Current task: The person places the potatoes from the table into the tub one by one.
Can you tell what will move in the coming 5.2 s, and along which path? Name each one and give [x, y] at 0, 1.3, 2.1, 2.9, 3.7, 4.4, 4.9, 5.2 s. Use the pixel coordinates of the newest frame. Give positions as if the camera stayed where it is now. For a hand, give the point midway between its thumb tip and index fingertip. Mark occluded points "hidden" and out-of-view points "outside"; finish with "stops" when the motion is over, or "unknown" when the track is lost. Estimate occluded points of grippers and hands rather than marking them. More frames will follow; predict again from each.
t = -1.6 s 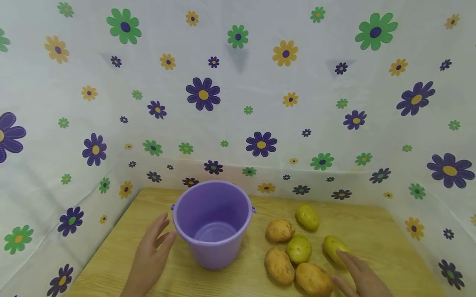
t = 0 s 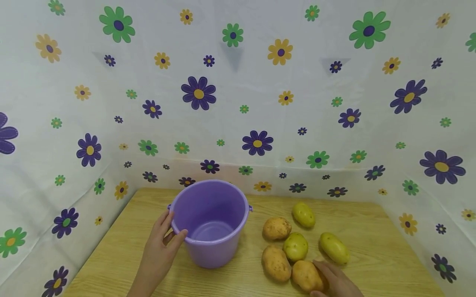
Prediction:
large brown potato: [309, 277] hidden [317, 259] [324, 239] [329, 220] [324, 217] [304, 212] [288, 209]

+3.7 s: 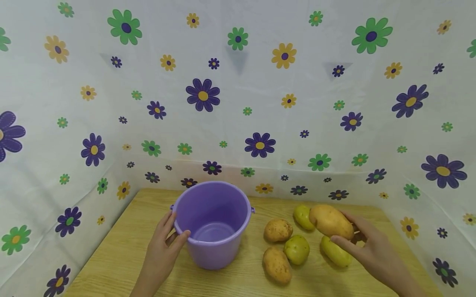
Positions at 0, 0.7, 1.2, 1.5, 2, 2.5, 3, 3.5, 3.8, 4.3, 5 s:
large brown potato: [331, 222] [326, 218] [306, 213] [290, 210] [257, 204] [218, 202] [197, 207] [191, 213] [191, 221] [216, 232] [216, 232]
right hand: [332, 221] [326, 216] [308, 212] [292, 209] [261, 204] [225, 202] [206, 206] [201, 212] [200, 212] [205, 209] [225, 202]

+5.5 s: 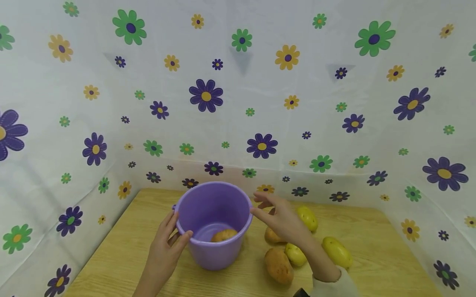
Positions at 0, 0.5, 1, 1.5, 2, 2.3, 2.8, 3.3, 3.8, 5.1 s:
long yellow-green potato: [337, 252] [337, 252] [337, 252] [337, 252] [337, 252] [337, 252] [338, 253] [336, 252] [335, 252] [339, 227]
right hand: [252, 201] [281, 202] [307, 207] [330, 215] [340, 230] [340, 237] [337, 246] [336, 248] [335, 248] [339, 224]

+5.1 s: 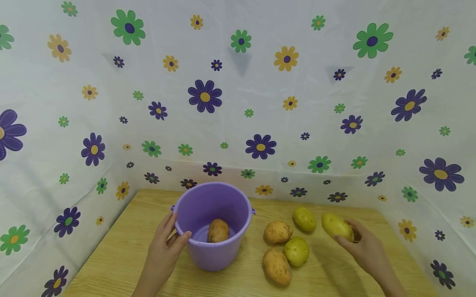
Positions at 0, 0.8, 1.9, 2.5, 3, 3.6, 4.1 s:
long yellow-green potato: [338, 228] [341, 206] [325, 200] [293, 196] [265, 197] [229, 202] [208, 207]
right hand: [337, 224] [342, 205] [324, 198] [294, 194] [267, 195] [232, 200] [212, 204]

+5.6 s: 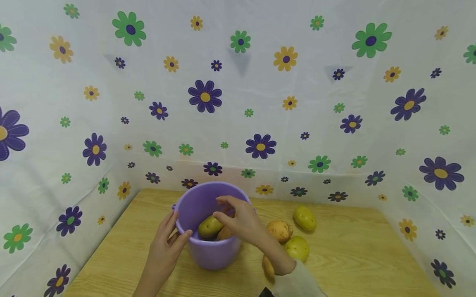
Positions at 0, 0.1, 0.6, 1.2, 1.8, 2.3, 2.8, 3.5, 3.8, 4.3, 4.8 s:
right hand: [217, 205] [219, 204] [231, 200] [248, 198] [267, 198] [288, 198] [307, 201] [320, 205] [319, 208] [316, 213] [310, 215]

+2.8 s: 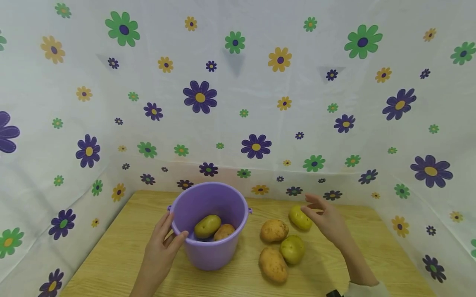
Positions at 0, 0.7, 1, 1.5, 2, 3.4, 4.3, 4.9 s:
small oval yellow-green potato: [300, 218] [300, 218] [300, 218] [300, 218] [298, 216] [298, 216] [303, 208] [309, 195]
right hand: [302, 200] [315, 203] [314, 206] [311, 211] [305, 214] [300, 215] [304, 208] [310, 195]

